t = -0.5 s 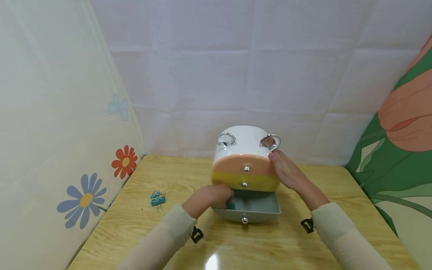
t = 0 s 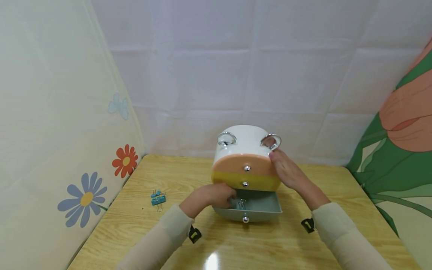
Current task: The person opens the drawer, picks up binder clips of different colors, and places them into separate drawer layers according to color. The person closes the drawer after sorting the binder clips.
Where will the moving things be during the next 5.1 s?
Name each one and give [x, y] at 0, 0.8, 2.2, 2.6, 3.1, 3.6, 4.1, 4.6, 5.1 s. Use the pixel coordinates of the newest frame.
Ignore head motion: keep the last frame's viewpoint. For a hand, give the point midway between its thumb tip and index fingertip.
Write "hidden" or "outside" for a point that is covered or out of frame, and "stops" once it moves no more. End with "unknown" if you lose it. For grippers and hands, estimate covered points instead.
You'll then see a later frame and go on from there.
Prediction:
left hand: [233, 206] [221, 202] [174, 201] [164, 199] [159, 202] [160, 205] stops

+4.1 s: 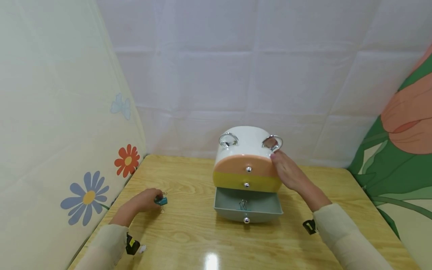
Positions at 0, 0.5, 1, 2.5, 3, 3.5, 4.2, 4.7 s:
large teal binder clip: [162, 201] [163, 203] [164, 201] [206, 188] [219, 193] [224, 195] [225, 198] [224, 202]
left hand: [162, 207] [162, 207] [163, 204] [208, 191] [220, 198] [223, 199] [221, 201] [221, 201]

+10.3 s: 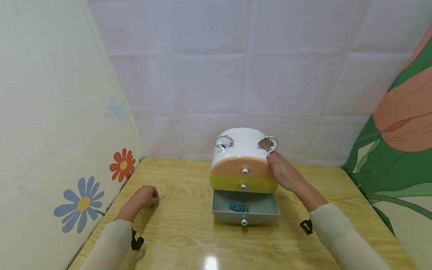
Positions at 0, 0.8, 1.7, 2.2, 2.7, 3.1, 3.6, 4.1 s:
small teal binder clip: [158, 198] [166, 190] [186, 185] [201, 190] [215, 195] [219, 198] [218, 200] [228, 209]
left hand: [158, 202] [167, 195] [187, 191] [202, 195] [216, 200] [220, 204] stops

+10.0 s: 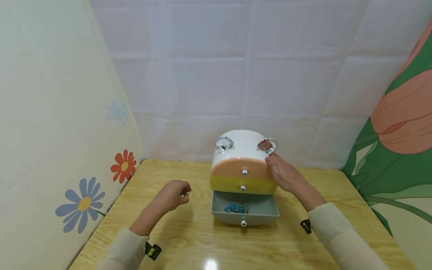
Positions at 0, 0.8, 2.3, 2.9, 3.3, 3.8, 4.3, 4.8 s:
small teal binder clip: [184, 195] [206, 195] [225, 202] [228, 203] [230, 204] stops
left hand: [191, 197] [212, 199] [231, 206] [233, 207] [238, 215] [238, 218] [240, 223] [244, 223]

